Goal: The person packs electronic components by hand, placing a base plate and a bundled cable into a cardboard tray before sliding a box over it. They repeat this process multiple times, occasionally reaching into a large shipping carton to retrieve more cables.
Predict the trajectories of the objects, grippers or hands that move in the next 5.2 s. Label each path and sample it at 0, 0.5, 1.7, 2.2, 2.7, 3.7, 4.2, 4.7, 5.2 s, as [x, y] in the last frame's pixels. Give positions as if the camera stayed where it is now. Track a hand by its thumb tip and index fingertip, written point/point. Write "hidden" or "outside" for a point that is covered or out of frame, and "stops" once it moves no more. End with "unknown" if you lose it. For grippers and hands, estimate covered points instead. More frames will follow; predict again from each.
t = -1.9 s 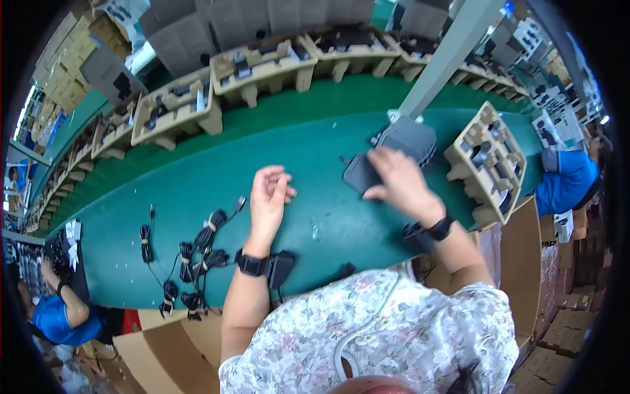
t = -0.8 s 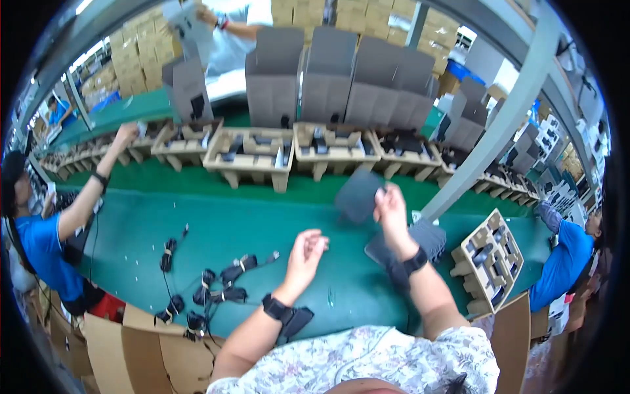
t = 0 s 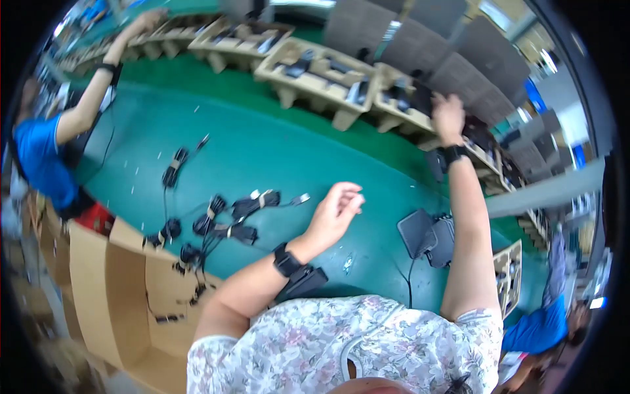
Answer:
dark gray base plate: [423, 98] [445, 114] stops
dark gray base plate: [416, 231] [416, 231] [416, 231] [416, 231] [416, 231] [416, 231] [416, 231] [404, 211] [491, 267]
bundled black cable: [256, 203] [264, 201] [346, 163] [360, 174] [424, 101] [411, 89] hidden hidden hidden
bundled black cable: [236, 233] [236, 233] [236, 233] [236, 233] [236, 233] [236, 233] [236, 233] [245, 208] [256, 181]
left hand: [359, 198]/[359, 192] [368, 214]/[362, 211] [337, 157]/[352, 161] [360, 183]/[359, 189] [344, 175]/[337, 160] [335, 190]/[332, 170] [320, 165]/[316, 147] [290, 149]/[289, 135] [256, 182]/[252, 165]
right hand: [434, 99]/[437, 92] [267, 216]/[259, 199] [351, 164]/[356, 153] [360, 191]/[351, 169] [432, 117]/[428, 101] [404, 93]/[409, 92] [416, 135]/[429, 115] [396, 213]/[414, 190] [507, 275]/[506, 266]

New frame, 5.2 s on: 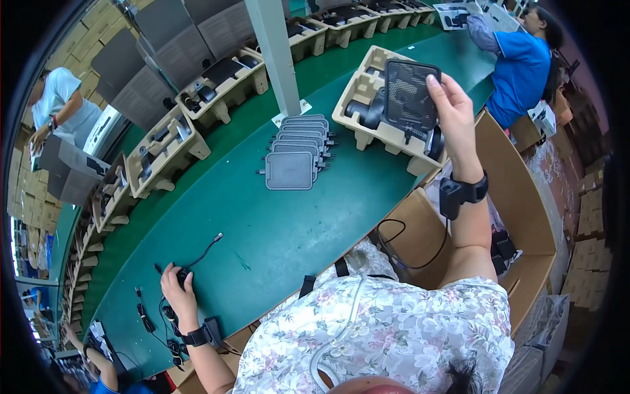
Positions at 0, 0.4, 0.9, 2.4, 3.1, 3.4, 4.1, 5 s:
dark gray base plate: [411, 96] [230, 128] [141, 138] [138, 153] stops
bundled black cable: [183, 276] [162, 245] [153, 257] [137, 252] [159, 280] [120, 215] [154, 142] [161, 134]
bundled black cable: [173, 322] [173, 322] [173, 322] [173, 322] [173, 322] [173, 322] [173, 322] [116, 317]
left hand: [189, 273]/[175, 268] [174, 233]/[166, 237] [170, 242]/[165, 245] [160, 250]/[153, 239] [167, 250]/[174, 241] [165, 250]/[160, 240] [182, 334]/[158, 336] [147, 328]/[140, 327]
right hand: [427, 80]/[416, 76] [249, 95]/[249, 89] [139, 117]/[149, 110] [160, 244]/[147, 237] [167, 262]/[151, 257] [145, 197]/[125, 197] [158, 130]/[155, 128] [167, 131]/[168, 123]

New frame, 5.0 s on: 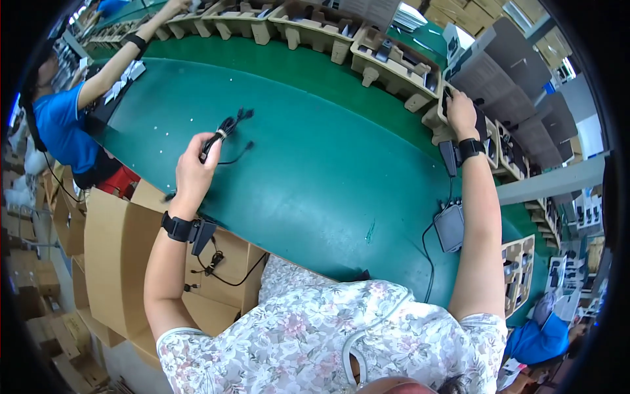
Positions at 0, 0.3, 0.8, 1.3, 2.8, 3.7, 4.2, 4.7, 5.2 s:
dark gray base plate: [449, 229] [449, 229] [449, 229] [449, 229] [450, 70] [431, 68] stops
bundled black cable: [448, 97] [447, 106] [454, 108] [461, 109] hidden hidden hidden hidden hidden
bundled black cable: [219, 136] [248, 80] [273, 117] [267, 117] stops
bundled black cable: [261, 124] [270, 95] [290, 130] [294, 129] [294, 129] [294, 129] [294, 129] [291, 128] [326, 77]
bundled black cable: [191, 198] [191, 198] [191, 198] [191, 198] [344, 161] [312, 153] stops
bundled black cable: hidden [255, 183] [252, 182] [250, 181] hidden [283, 165] stops
left hand: [219, 146]/[210, 133] [243, 99]/[243, 88] [282, 147]/[268, 130] [254, 189]/[248, 157] [346, 162]/[342, 136] [283, 120]/[281, 95] [272, 128]/[283, 105] [276, 111]/[284, 88] [306, 118]/[298, 91]
right hand: [446, 97]/[451, 95] [451, 100]/[456, 99] [450, 88]/[453, 88] [471, 150]/[482, 140] [466, 63]/[464, 55] [441, 46]/[437, 43] [435, 55]/[433, 49] [297, 124]/[306, 123] [326, 77]/[325, 56]

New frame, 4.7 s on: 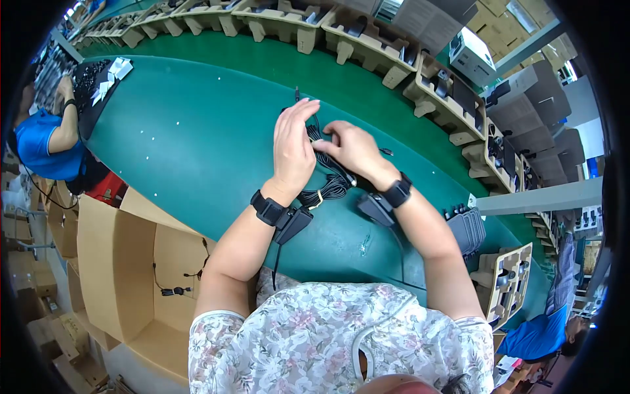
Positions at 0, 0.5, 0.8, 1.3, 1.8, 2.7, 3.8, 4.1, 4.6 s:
dark gray base plate: [461, 236] [461, 236] [461, 236] [461, 236] [461, 236] [461, 236] [433, 114] [438, 44] [414, 51]
bundled black cable: [288, 129] [288, 129] [288, 129] [288, 129] [288, 129] [283, 145] [290, 122] [305, 130] [304, 122]
bundled black cable: [317, 145] [376, 115] [366, 128] [428, 103] [439, 67] hidden hidden hidden hidden
left hand: [304, 129]/[315, 106] [343, 147]/[335, 116] [353, 164]/[355, 152] [330, 148]/[327, 133] [313, 147]/[314, 127] [279, 127]/[289, 114] [287, 134]/[283, 124] [293, 141]/[290, 131] [292, 136]/[289, 123]
right hand: [322, 141]/[331, 138] [373, 112]/[369, 82] [368, 143]/[361, 110] [431, 113]/[435, 95] [442, 74]/[446, 72] [434, 84]/[440, 79] [447, 121]/[454, 124] [444, 47]/[452, 51] [361, 100]/[361, 81]

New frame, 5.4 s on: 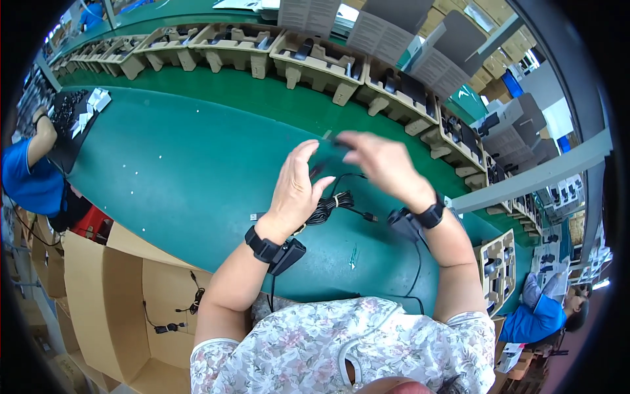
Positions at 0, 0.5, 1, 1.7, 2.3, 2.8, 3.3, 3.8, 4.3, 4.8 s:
bundled black cable: [335, 150] [389, 78] hidden hidden hidden hidden hidden hidden hidden hidden
bunch of black cables: [181, 315] [181, 315] [181, 315] [169, 324] [185, 328] [225, 337] [204, 329] [117, 277] [253, 159] [220, 167]
left hand: [334, 181]/[321, 154] [312, 238]/[311, 201] [132, 312]/[121, 314] [210, 297]/[201, 295] [192, 331]/[188, 324] [235, 347]/[232, 346] [204, 327]/[209, 334] [111, 268]/[111, 266] [248, 172]/[234, 155] [302, 208]/[304, 179]
right hand: [351, 159]/[344, 139] [391, 65]/[395, 67] [399, 65]/[402, 64] [416, 69]/[418, 66] [414, 73]/[413, 68] [420, 86]/[422, 83] [409, 94]/[412, 94] [412, 86]/[412, 84] [412, 100]/[411, 90] [416, 234]/[427, 205]

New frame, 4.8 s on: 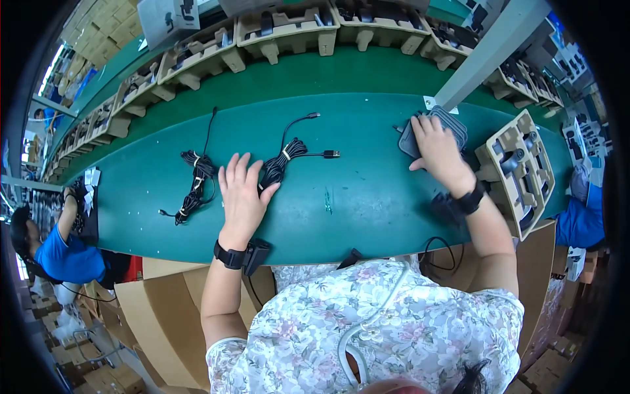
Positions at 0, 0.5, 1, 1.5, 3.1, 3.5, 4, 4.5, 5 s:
dark gray base plate: [415, 141] [325, 152] outside [291, 16] [320, 8] [320, 8] [320, 8] [320, 8] hidden
bundled black cable: [289, 153] [289, 153] [289, 153] [270, 152] hidden [203, 179] stops
bundled black cable: [270, 175] [270, 175] [248, 182] [229, 189] [238, 121] [261, 118] [229, 141] [252, 203] outside
left hand: [272, 186]/[256, 159] [325, 163]/[311, 136] [280, 163]/[266, 142] [267, 163]/[260, 150] [243, 167]/[252, 156] [223, 159]/[213, 146] [213, 158]/[238, 150] [248, 190]/[261, 196] [231, 166]/[230, 154]
right hand: [417, 161]/[416, 122] [341, 160]/[325, 123] outside [307, 12]/[308, 4] [225, 128]/[224, 129] [251, 115]/[256, 101] [222, 154]/[224, 143] [262, 210]/[237, 187] [282, 1]/outside

